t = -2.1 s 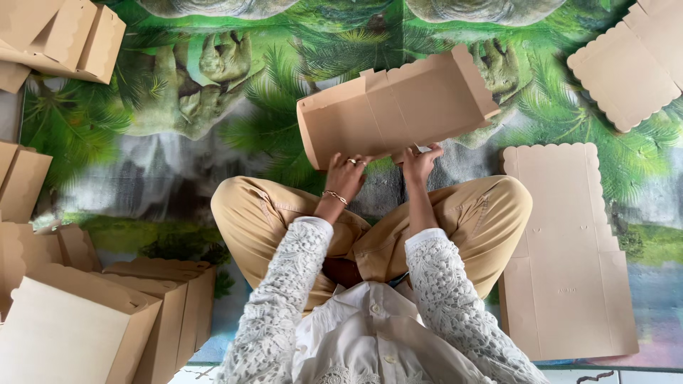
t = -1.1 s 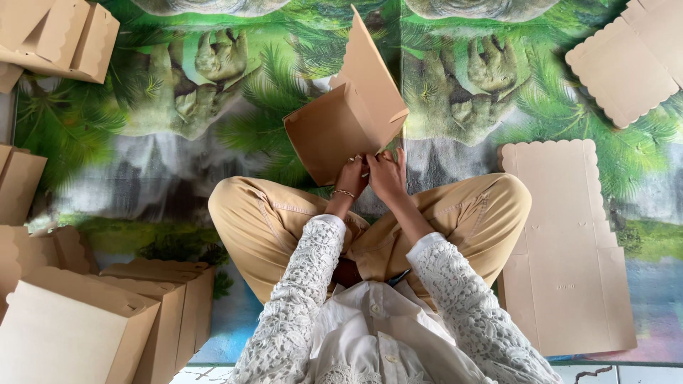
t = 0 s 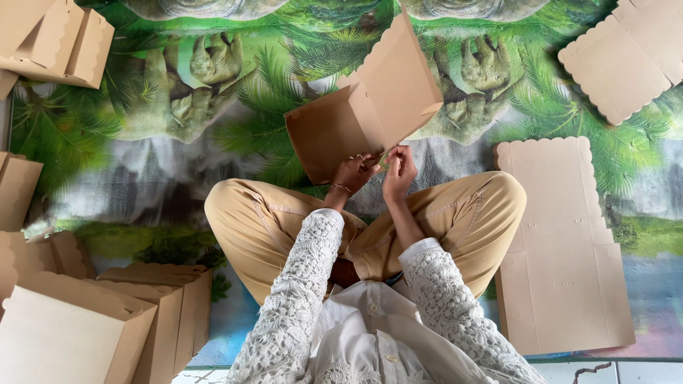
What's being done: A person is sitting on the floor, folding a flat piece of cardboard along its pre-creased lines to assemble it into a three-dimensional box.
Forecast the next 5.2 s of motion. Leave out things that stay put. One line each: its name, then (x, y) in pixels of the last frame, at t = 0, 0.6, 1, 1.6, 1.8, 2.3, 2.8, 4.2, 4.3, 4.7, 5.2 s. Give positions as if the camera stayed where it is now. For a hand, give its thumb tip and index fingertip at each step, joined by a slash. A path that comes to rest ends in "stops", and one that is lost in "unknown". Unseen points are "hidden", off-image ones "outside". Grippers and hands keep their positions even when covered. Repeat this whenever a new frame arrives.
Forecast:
brown scalloped cardboard box: (363, 115) (333, 122) (336, 121) (334, 122) (333, 119) (343, 119) (351, 115) (329, 122) (328, 121) (322, 128) (319, 127)
left hand: (378, 168)/(375, 158) (370, 159)/(371, 157) (380, 156)/(365, 163) (379, 159)/(369, 155) (380, 154)/(366, 147) (386, 151)/(374, 152) (381, 155)/(372, 147) (357, 160)/(355, 156) (355, 160)/(354, 156) (357, 164)/(350, 160) (361, 159)/(352, 164)
right hand: (395, 155)/(389, 152) (366, 158)/(372, 143) (397, 157)/(394, 151) (375, 165)/(380, 155) (371, 165)/(385, 148) (367, 173)/(376, 156) (363, 182)/(368, 169) (356, 172)/(358, 162) (362, 164)/(370, 152) (357, 164)/(360, 154) (361, 163)/(365, 150)

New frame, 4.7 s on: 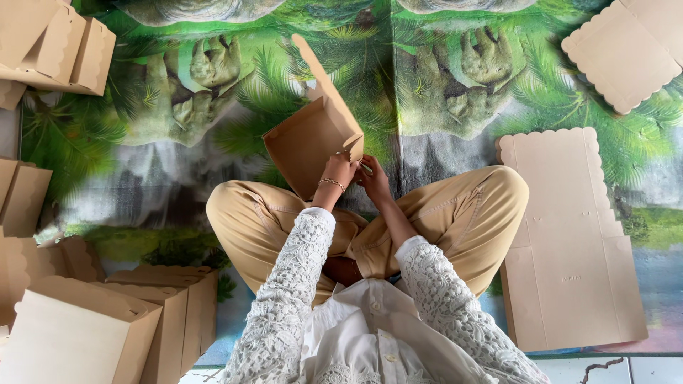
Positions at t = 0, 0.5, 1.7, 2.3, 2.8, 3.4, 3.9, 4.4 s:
right hand: (355, 164)/(359, 153) (359, 162)/(364, 149) (365, 171)/(370, 173) (362, 169)/(366, 170) (362, 168)/(371, 170) (360, 169)/(365, 170) stops

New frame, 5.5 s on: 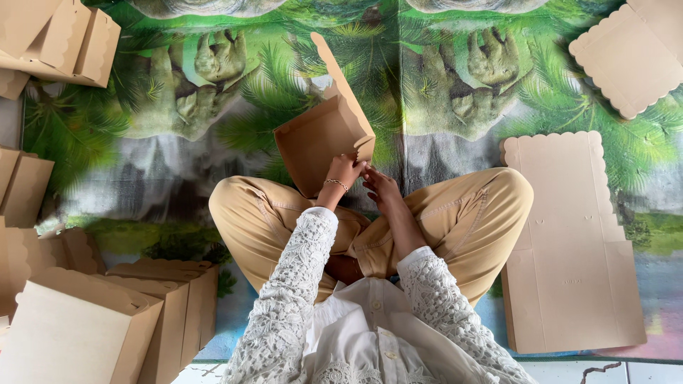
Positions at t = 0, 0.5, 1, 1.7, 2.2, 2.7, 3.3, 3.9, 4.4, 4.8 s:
right hand: (365, 164)/(369, 171) (371, 167)/(374, 171) (370, 167)/(367, 173) (369, 164)/(369, 167) (368, 164)/(365, 166) (369, 161)/(364, 161) (384, 168)/(371, 159) (382, 169)/(371, 160) (382, 171)/(371, 161) (357, 160)/(381, 138)

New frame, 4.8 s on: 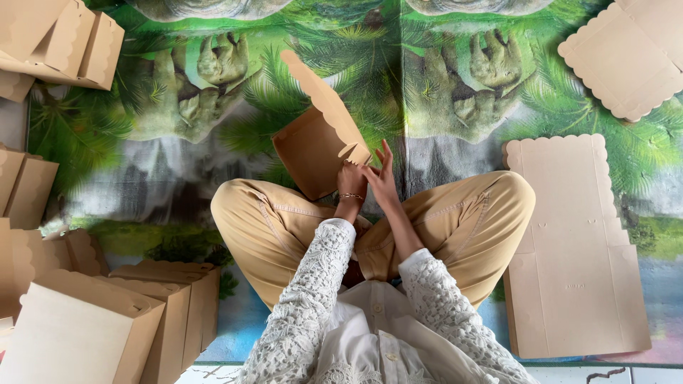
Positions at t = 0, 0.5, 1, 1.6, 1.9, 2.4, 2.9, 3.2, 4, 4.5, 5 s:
brown scalloped cardboard box: (322, 131) (379, 125) (373, 121) (381, 132) (380, 115) (378, 130) (381, 144) (380, 147) (382, 148) (383, 145) (386, 130)
left hand: (361, 168)/(359, 171) (343, 132)/(314, 113) (328, 140)/(323, 134) (335, 150)/(330, 131) (337, 152)/(334, 136) (332, 145)/(330, 145) (332, 151)/(330, 153) (331, 156)/(328, 159) (338, 155)/(335, 161) (340, 157)/(339, 161) (339, 140)/(337, 136)
right hand: (357, 164)/(381, 142) (414, 122)/(417, 123) (422, 117)/(430, 111) (339, 125)/(322, 121) (337, 114)/(335, 116) (344, 133)/(337, 135) (344, 152)/(342, 147) (348, 156)/(352, 161) (349, 154)/(346, 153) (345, 155)/(345, 156) (344, 134)/(344, 129)

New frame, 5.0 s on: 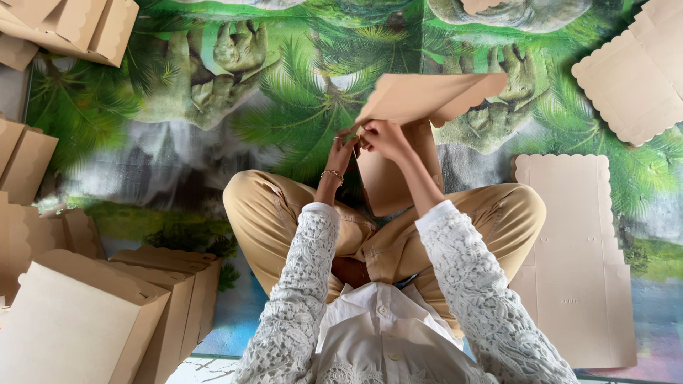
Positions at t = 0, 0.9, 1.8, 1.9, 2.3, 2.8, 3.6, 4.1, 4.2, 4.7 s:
brown scalloped cardboard box: (406, 133) (414, 146) stops
left hand: (357, 139)/(354, 134) (388, 149)/(377, 128) (386, 149)/(379, 138) (384, 151)/(379, 139) (379, 151)/(374, 140) (376, 150)/(374, 142) (373, 161)/(373, 161) (383, 173)/(370, 144) (385, 170)/(370, 142) (391, 169)/(376, 143)
right hand: (365, 133)/(363, 128) (392, 135)/(391, 132) (394, 137)/(389, 131) (387, 135)/(383, 130) (380, 136)/(379, 131) (382, 136)/(378, 133) (389, 146)/(384, 138) (382, 156)/(384, 139) stops

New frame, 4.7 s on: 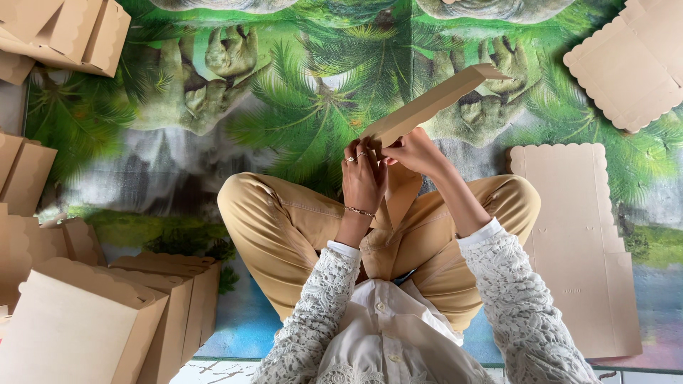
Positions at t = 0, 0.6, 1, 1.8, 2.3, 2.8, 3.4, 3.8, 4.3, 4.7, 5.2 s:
brown scalloped cardboard box: (404, 144) (400, 153) (391, 158) (396, 157) (398, 154) (398, 155) (396, 156) (387, 148) (384, 139) (379, 155) (383, 153)
left hand: (385, 164)/(368, 139) (375, 170)/(363, 160) (369, 160)/(356, 152) (382, 163)/(380, 139) (386, 159)/(382, 140) (389, 160)/(387, 142) (374, 150)/(371, 134) (373, 168)/(357, 126) (341, 143)/(335, 136) (328, 154)/(330, 158) (332, 149)/(329, 154)
right hand: (378, 149)/(378, 130) (391, 154)/(389, 142) (381, 154)/(375, 155) (390, 158)/(380, 135) (391, 157)/(380, 132) (385, 157)/(375, 140) (394, 154)/(384, 142) (368, 138)/(371, 141) (346, 140)/(344, 142) (343, 150)/(339, 147) (345, 149)/(341, 149)

